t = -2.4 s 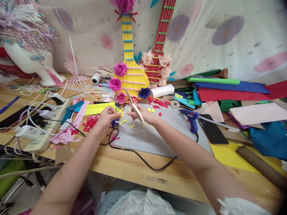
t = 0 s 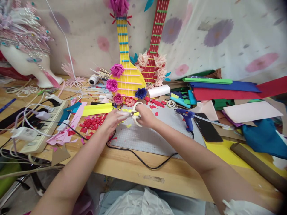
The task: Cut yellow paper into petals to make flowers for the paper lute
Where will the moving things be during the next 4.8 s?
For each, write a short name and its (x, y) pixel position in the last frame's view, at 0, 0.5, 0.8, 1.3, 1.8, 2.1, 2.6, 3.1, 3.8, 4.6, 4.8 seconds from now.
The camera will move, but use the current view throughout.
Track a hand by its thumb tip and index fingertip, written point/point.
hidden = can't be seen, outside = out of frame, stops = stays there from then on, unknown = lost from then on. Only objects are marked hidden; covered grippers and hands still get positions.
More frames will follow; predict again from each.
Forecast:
white-handled scissors: (131, 114) (135, 117) (134, 117) (133, 115) (134, 116) (133, 116) (133, 116) (132, 117) (126, 118) (128, 118) (128, 118)
small yellow paper petal: (123, 113) (123, 110) (123, 111) (123, 111) (123, 111) (122, 110) (121, 110) (121, 112) (113, 112) (117, 112) (117, 113)
left hand: (127, 114)/(121, 112) (123, 109)/(117, 112) (124, 109)/(116, 112) (123, 110)/(116, 112) (123, 111)/(116, 113) (124, 110)/(116, 112) (122, 110)/(115, 112) (122, 112)/(115, 113) (114, 113)/(107, 114) (118, 115)/(110, 113) (118, 115)/(110, 114)
right hand: (132, 116)/(134, 114) (132, 122)/(138, 125) (131, 120)/(137, 125) (130, 119)/(135, 123) (129, 121)/(136, 125) (129, 121)/(136, 123) (129, 121)/(136, 123) (129, 123)/(136, 125) (122, 123)/(130, 123) (126, 125)/(134, 127) (127, 124)/(134, 126)

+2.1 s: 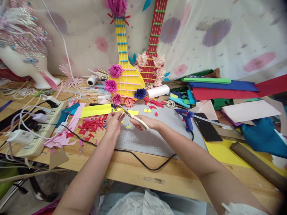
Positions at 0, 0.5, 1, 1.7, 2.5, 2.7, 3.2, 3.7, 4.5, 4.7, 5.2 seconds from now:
white-handled scissors: (132, 117) (132, 117) (131, 118) (125, 119) stops
small yellow paper petal: (121, 111) (120, 111) (119, 113) (112, 113) (115, 113) stops
left hand: (123, 111)/(115, 113) (121, 111)/(113, 113) (121, 113)/(114, 114) (113, 114)/(106, 115) (116, 116)/(109, 115) (117, 116)/(109, 115) (116, 115)/(108, 115) (115, 116)/(107, 115) stops
right hand: (128, 122)/(135, 124) (128, 122)/(136, 124) (128, 124)/(135, 126) (121, 124)/(129, 124) (125, 126)/(134, 128) (126, 125)/(133, 127) (124, 124)/(132, 125) (123, 124)/(130, 124) (124, 127)/(132, 122) stops

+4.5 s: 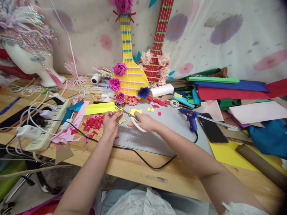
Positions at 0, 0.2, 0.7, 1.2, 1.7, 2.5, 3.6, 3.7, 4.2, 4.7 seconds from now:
white-handled scissors: (131, 116) (131, 116) (130, 116) (131, 111) (132, 102) (130, 106) (136, 117) (136, 117) (133, 117) (127, 116)
small yellow paper petal: (119, 112) (119, 112) (119, 112) (119, 112) (121, 112) (127, 118) (124, 113) (124, 113) (119, 113) (112, 113)
left hand: (120, 113)/(112, 115) (120, 113)/(112, 115) (119, 112)/(111, 115) (118, 113)/(112, 116) (120, 113)/(114, 118) (129, 119)/(122, 116) (125, 114)/(117, 114) (125, 114)/(117, 114) (121, 115)/(113, 115) (114, 115)/(106, 116)
right hand: (127, 125)/(135, 121) (128, 124)/(135, 120) (126, 123)/(135, 120) (123, 115)/(130, 115) (121, 110)/(128, 107) (127, 120)/(131, 114) (133, 126)/(139, 118) (133, 126)/(139, 119) (129, 124)/(136, 120) (124, 121)/(131, 120)

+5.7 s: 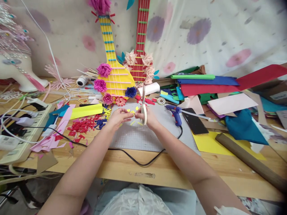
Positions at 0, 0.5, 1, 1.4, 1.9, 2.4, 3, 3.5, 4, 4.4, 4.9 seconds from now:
white-handled scissors: (144, 106) (161, 104) (165, 109) (162, 108) (162, 109) (162, 109) (158, 111) (156, 111) (151, 113) (155, 110) (155, 115)
small yellow paper petal: (134, 114) (142, 105) (145, 108) stops
yellow paper rectangle: (124, 112) (124, 112) (124, 112) (124, 112) (124, 112) (124, 112) (124, 112) (133, 112) (142, 120) (144, 115) (142, 115)
left hand: (134, 114)/(127, 112) (142, 106)/(135, 100) (148, 104)/(149, 99) (151, 108)/(149, 104) (145, 108)/(150, 104) (141, 102)/(142, 99) (126, 112)/(132, 109) (133, 110)/(132, 108) (142, 118)/(138, 111) (146, 118)/(142, 112) (143, 116)/(143, 114)
right hand: (133, 114)/(140, 111) (150, 109)/(155, 109) (157, 113)/(161, 113) (156, 114)/(160, 113) (156, 114)/(160, 114) (156, 114)/(160, 114) (154, 116)/(158, 115) (153, 116)/(158, 115) (142, 120)/(148, 117) (145, 117)/(150, 115) (150, 120)/(154, 118)

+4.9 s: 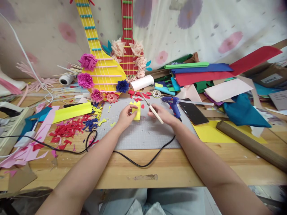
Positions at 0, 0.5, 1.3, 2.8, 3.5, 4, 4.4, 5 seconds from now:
white-handled scissors: (151, 108) (160, 115) (158, 116) (155, 100) (153, 101) (159, 97) (149, 103) (149, 103)
yellow paper rectangle: (137, 111) (136, 111) (141, 117) (141, 119) (142, 120) (139, 117) stops
small yellow paper strip: hidden hidden hidden (141, 108) (141, 110) (144, 106) (139, 113) (140, 113)
left hand: (138, 112)/(137, 109) (139, 114)/(137, 108) (144, 118)/(143, 112) (143, 118)/(142, 109) (144, 119)/(144, 112) (141, 116)/(138, 107) (140, 115)/(135, 105) (144, 116)/(137, 106)
right hand: (145, 114)/(150, 113) (160, 123)/(162, 120) (158, 124)/(161, 122) (145, 108)/(150, 106) (144, 110)/(148, 108) (146, 107)/(152, 104) (141, 115)/(146, 110) (141, 114)/(146, 109)

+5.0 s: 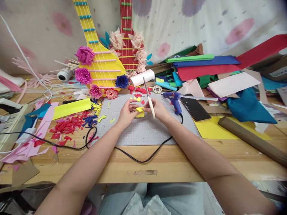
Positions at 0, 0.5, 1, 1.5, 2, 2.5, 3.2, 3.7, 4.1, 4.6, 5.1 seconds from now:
white-handled scissors: (149, 99) (150, 98) (150, 98) (151, 98) (151, 97) (153, 96) (153, 96) (153, 102) (159, 112) stops
small yellow paper strip: (139, 109) (139, 107) (140, 109) (140, 107) (139, 106) (140, 107) (142, 107) (135, 105) (134, 106) (135, 106) (138, 108)
left hand: (144, 112)/(137, 102) (142, 109)/(133, 104) (141, 107)/(132, 105) (140, 106)/(133, 105) (141, 108)/(134, 105) (143, 109)/(135, 106) (143, 108)/(141, 107) (138, 109)/(135, 104) (137, 110)/(134, 104) (137, 111)/(135, 105) (141, 114)/(139, 107)
right hand: (141, 110)/(146, 105) (141, 109)/(147, 105) (140, 108)/(146, 105) (140, 108)/(147, 104) (140, 107)/(146, 104) (142, 103)/(148, 102) (143, 103)/(149, 102) (148, 109)/(153, 108) (158, 121)/(162, 117) (159, 122)/(163, 118) (157, 121)/(161, 118)

